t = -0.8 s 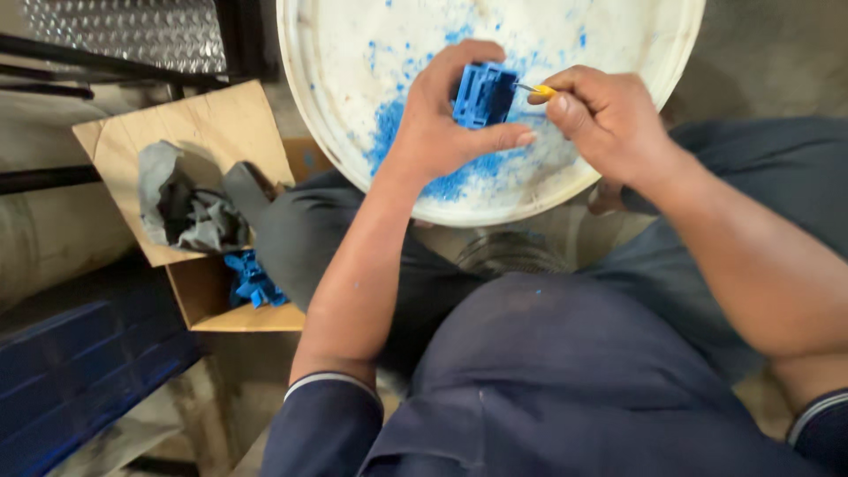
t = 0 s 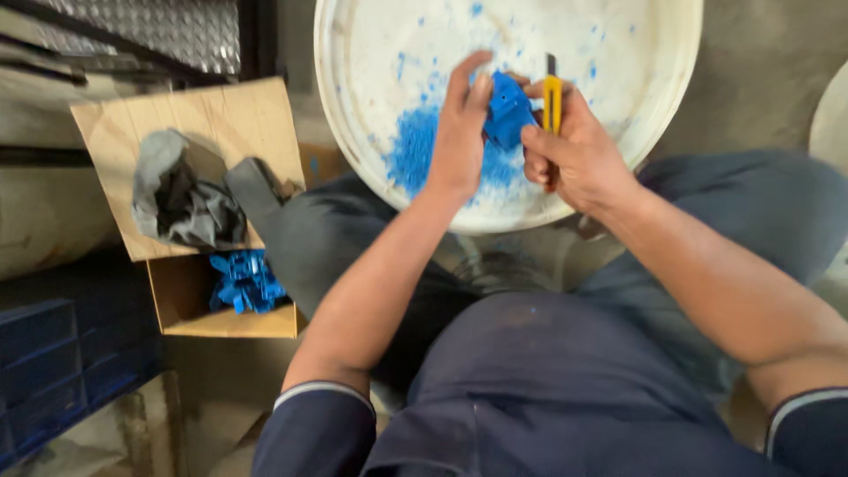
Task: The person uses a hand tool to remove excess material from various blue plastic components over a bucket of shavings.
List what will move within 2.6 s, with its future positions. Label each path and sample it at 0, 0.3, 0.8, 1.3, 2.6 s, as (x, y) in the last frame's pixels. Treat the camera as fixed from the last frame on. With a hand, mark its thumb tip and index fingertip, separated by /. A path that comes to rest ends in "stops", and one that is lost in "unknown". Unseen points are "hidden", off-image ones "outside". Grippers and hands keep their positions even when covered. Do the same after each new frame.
blue plastic component: (507, 110) (481, 102) (476, 101) (484, 103) (501, 142)
yellow utility knife: (551, 105) (539, 94) (536, 113) (524, 124) (544, 125)
left hand: (491, 82)/(492, 53) (488, 76)/(484, 65) (485, 84)/(473, 63) (493, 90)/(488, 60) (510, 113)/(505, 100)
right hand: (525, 131)/(534, 97) (545, 106)/(525, 98) (537, 113)/(530, 114) (526, 125)/(521, 133) (511, 144)/(548, 135)

